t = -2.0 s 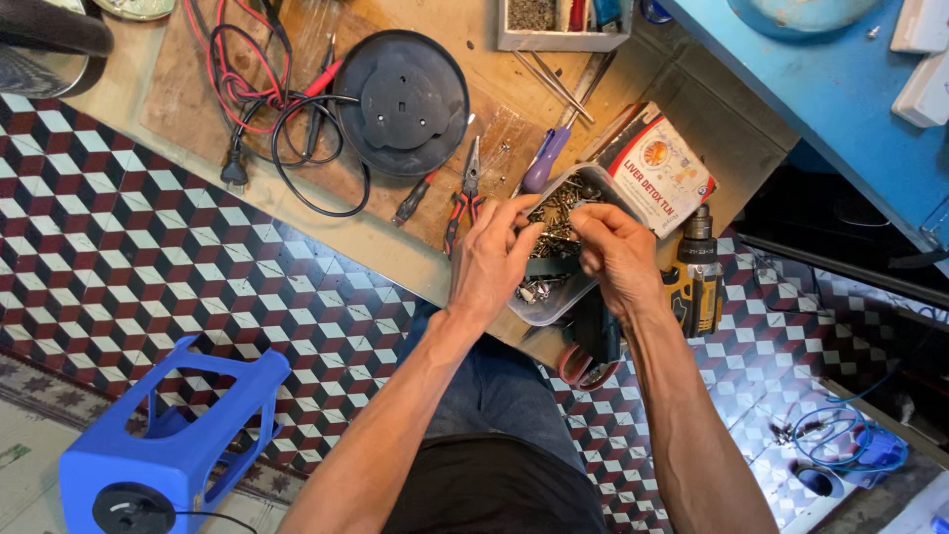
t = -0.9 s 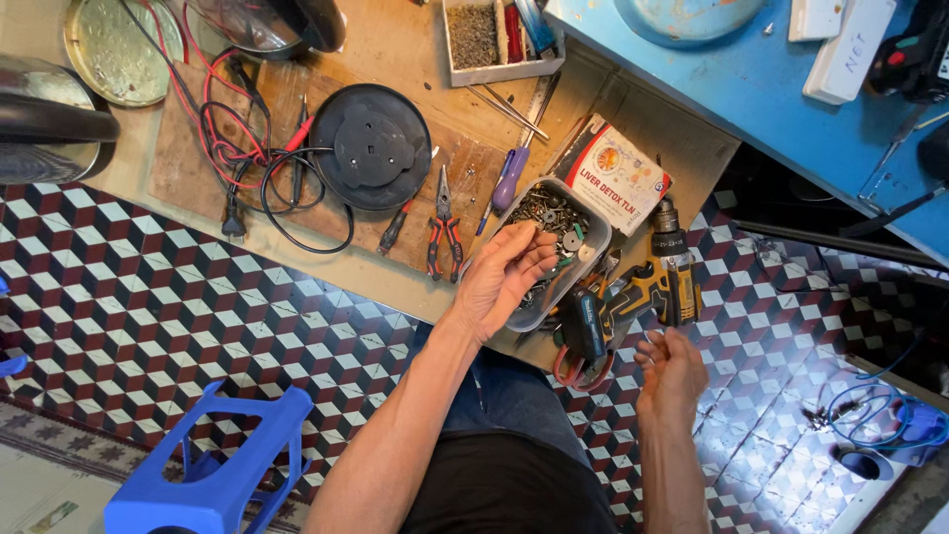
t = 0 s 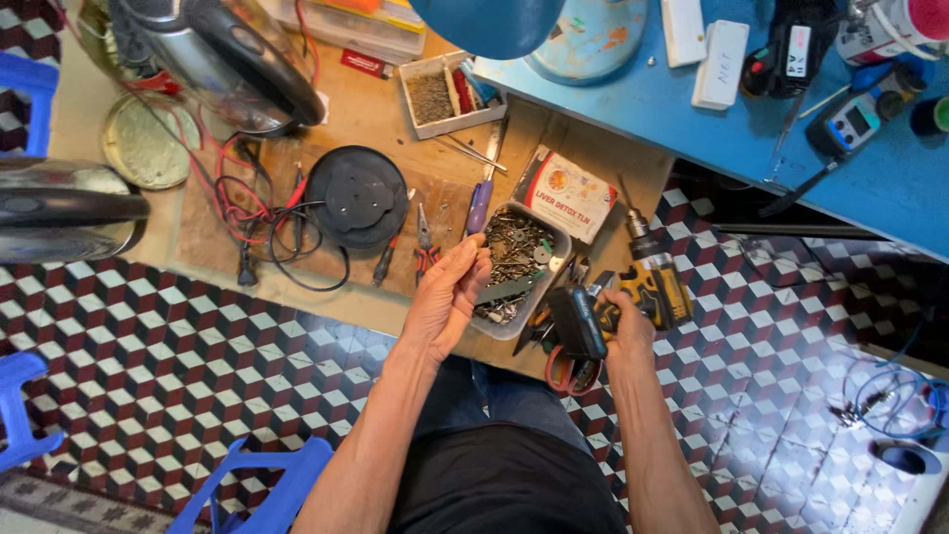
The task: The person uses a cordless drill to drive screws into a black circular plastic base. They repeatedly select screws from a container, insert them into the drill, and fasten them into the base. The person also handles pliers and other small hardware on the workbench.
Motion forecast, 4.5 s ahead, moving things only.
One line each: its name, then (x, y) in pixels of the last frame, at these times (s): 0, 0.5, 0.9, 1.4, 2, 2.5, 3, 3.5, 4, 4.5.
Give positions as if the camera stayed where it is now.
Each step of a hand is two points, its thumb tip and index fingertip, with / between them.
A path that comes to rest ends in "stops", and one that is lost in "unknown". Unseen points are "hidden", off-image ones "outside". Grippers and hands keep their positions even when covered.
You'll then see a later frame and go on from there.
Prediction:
yellow and black cordless drill: (641, 292) (665, 424) (336, 410) (114, 368) (188, 300) (204, 214) (179, 159) (150, 138) (84, 82) outside
black round plastic kettle base: (356, 197) (356, 197) (356, 197) (356, 197) (356, 197) (356, 197) (356, 197) (356, 197) (334, 193) (348, 198)
small metal screw: (482, 239) hidden hidden hidden hidden (363, 196) (359, 188) (363, 188) hidden hidden
left hand: (465, 248)/(478, 237) (420, 239)/(441, 248) (357, 230)/(382, 241) (311, 203)/(345, 224) (313, 196)/(334, 212) (354, 195)/(371, 200) (358, 193)/(371, 193) (356, 193)/(375, 191) (344, 273)/(352, 223) (345, 273)/(363, 239)
right hand: (615, 290)/(617, 291) (655, 391)/(660, 365) (460, 398)/(471, 380) (339, 397)/(359, 383) (345, 374)/(373, 357) (332, 307)/(349, 298) (315, 265)/(337, 265) (307, 252)/(333, 244) (298, 202)/(335, 200) (266, 205)/(305, 182)

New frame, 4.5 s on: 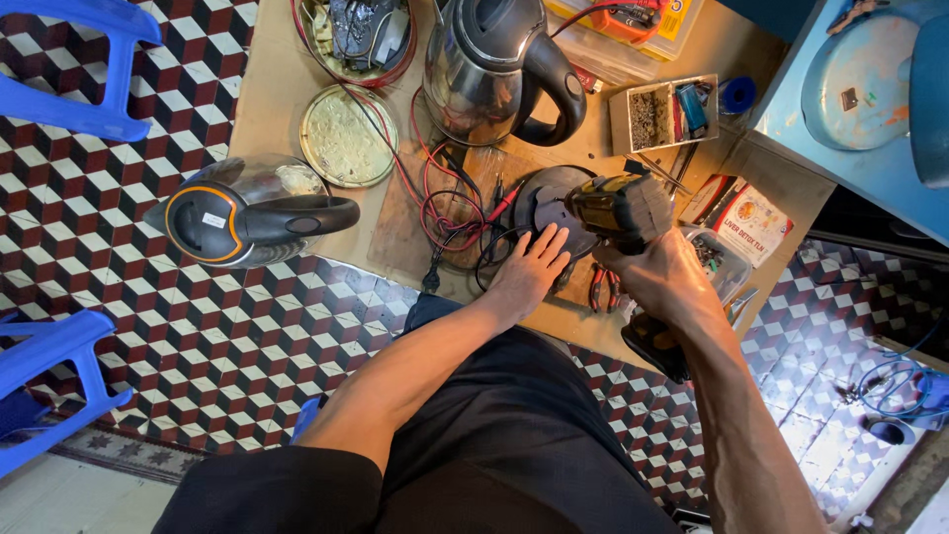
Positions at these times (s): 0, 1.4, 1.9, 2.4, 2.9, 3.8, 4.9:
yellow and black cordless drill: (624, 221) (636, 239) (622, 287) (637, 332) (641, 321) (634, 308) (624, 305)
left hand: (542, 281)/(566, 250) (554, 203)/(542, 140) (549, 218)/(563, 172) (544, 220)/(528, 201) (542, 222)/(536, 203) stops
right hand: (595, 249)/(615, 223) (607, 262)/(614, 240) (603, 308)/(614, 308) (607, 348)/(609, 335) (606, 334)/(609, 325) (604, 321)/(603, 318) (601, 332)/(615, 301)

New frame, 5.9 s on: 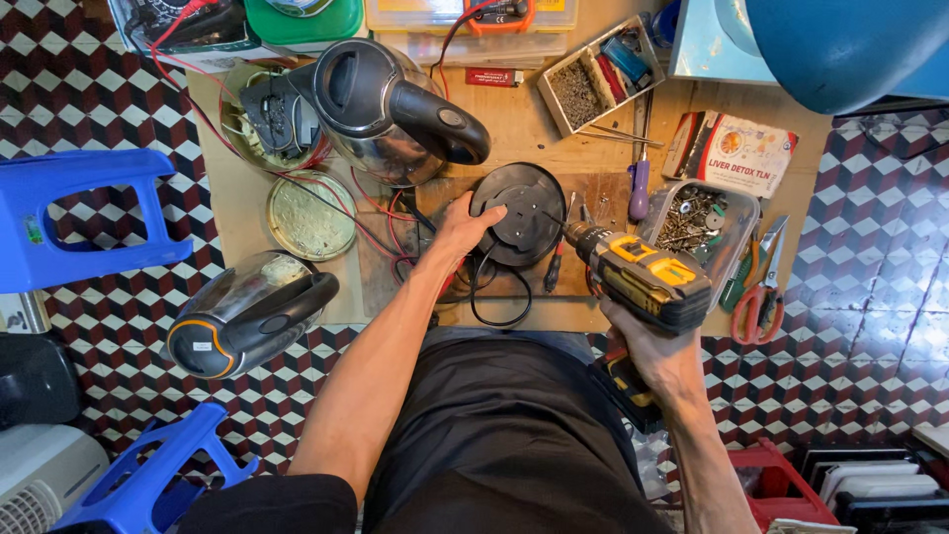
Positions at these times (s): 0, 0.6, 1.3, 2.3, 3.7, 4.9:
yellow and black cordless drill: (642, 285) (621, 289) (617, 285) (617, 284) (681, 334) (893, 215)
left hand: (503, 212)/(487, 198) (504, 207)/(491, 195) (505, 207)/(491, 197) (508, 227)/(496, 212) (509, 228)/(492, 200) (599, 266)/(602, 260)
right hand: (604, 305)/(611, 300) (589, 316)/(597, 302) (586, 308)/(592, 299) (575, 301)/(583, 301) (633, 339)/(630, 329) (880, 204)/(857, 193)

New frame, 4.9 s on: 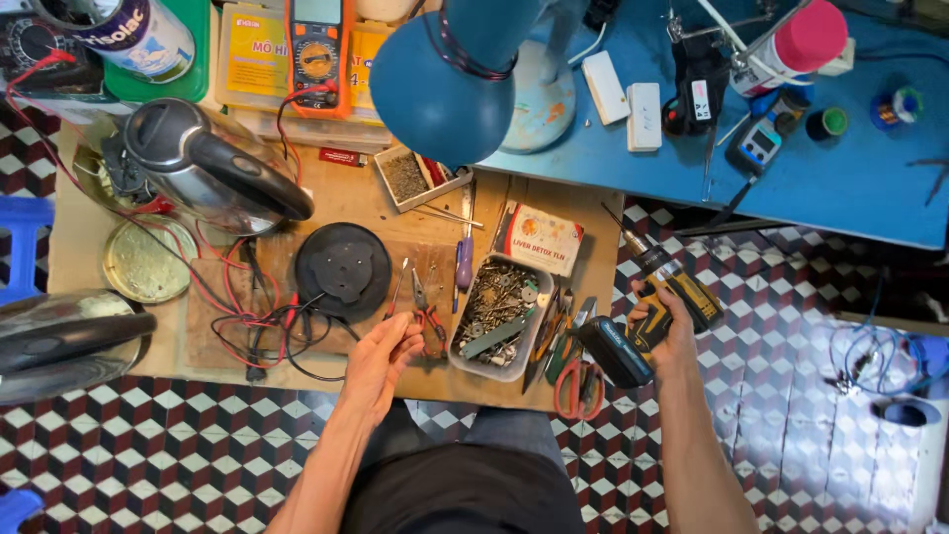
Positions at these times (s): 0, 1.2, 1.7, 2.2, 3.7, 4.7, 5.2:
yellow and black cordless drill: (667, 297) (594, 234) stops
flat dark green strip: (494, 338) (494, 338) (465, 343) (518, 235) stops
left hand: (398, 321)/(410, 319) (419, 286)/(424, 295) (400, 351)/(402, 341) (415, 356)/(416, 344) (429, 362)/(423, 367) (470, 366)/(457, 323) (460, 367)/(462, 340)
right hand: (662, 288)/(651, 279) (552, 347)/(561, 329) (474, 349)/(469, 329) (515, 252)/(522, 229) (487, 331)/(490, 327) (487, 357)/(486, 355) (481, 323)/(476, 313)

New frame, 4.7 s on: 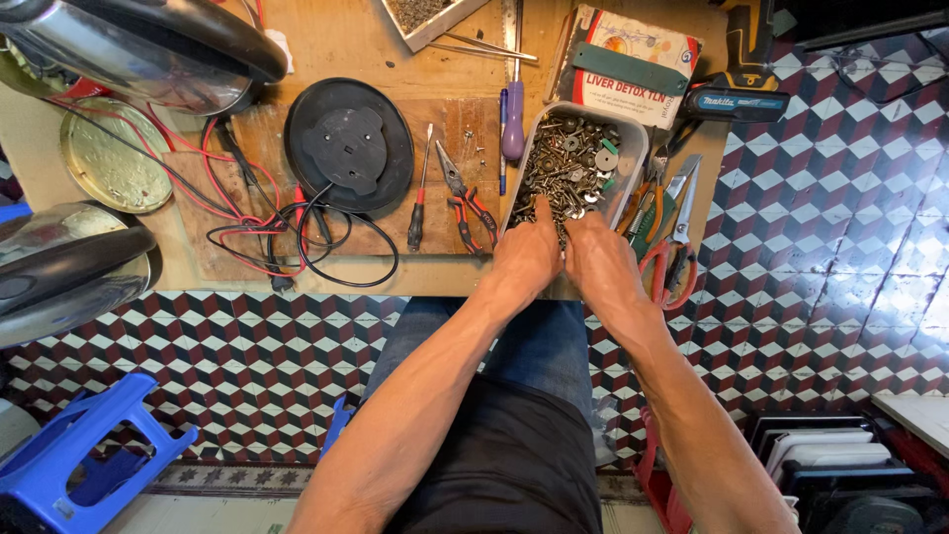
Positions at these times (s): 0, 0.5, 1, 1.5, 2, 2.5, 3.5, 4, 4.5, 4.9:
left hand: (550, 248)/(532, 196) (538, 250)/(538, 217) (545, 253)/(534, 217) (547, 254)/(533, 215) stops
right hand: (574, 238)/(571, 236) (566, 196)/(558, 182) (555, 194)/(565, 178) (552, 191)/(555, 170) (557, 191)/(556, 179) (570, 162)/(577, 160) (565, 178)/(568, 174) (564, 176)/(569, 165) (567, 173)/(570, 157) (557, 182)/(561, 174)

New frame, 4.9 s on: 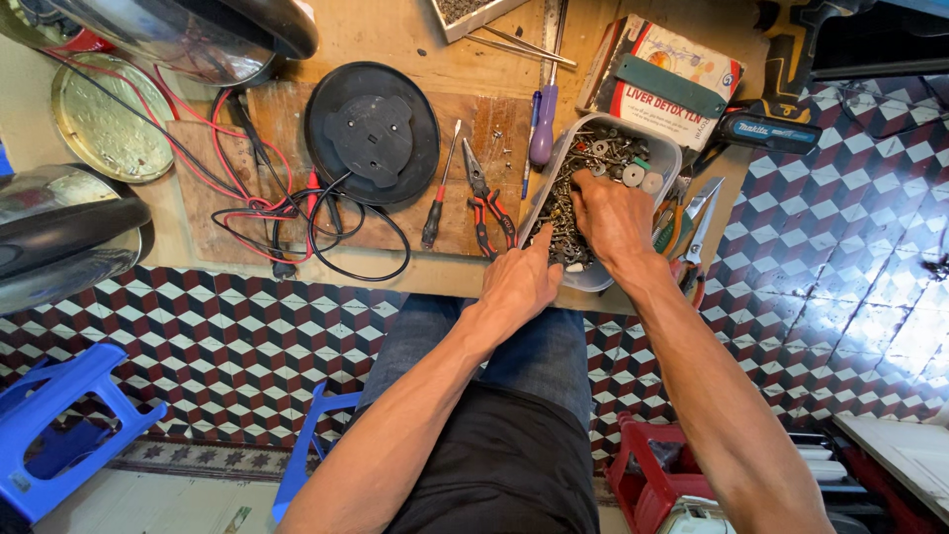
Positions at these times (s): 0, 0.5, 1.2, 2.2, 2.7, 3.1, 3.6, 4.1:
small metal screw: hidden (580, 183) (575, 204) (591, 208) (584, 208) (589, 208) (584, 246) (554, 310)
left hand: (556, 268)/(540, 222) (560, 261)/(548, 216) (561, 201)/(576, 200) (576, 212)/(586, 216) (567, 205)/(584, 216) (572, 209)/(587, 215) (564, 250)/(578, 247) (537, 300)/(550, 307)
right hand: (575, 194)/(579, 185) (584, 188)/(587, 186) (593, 208)/(579, 213) (594, 226)/(595, 203) (598, 224)/(593, 205) (597, 223)/(592, 209) (591, 268)/(592, 245) (557, 332)/(555, 313)

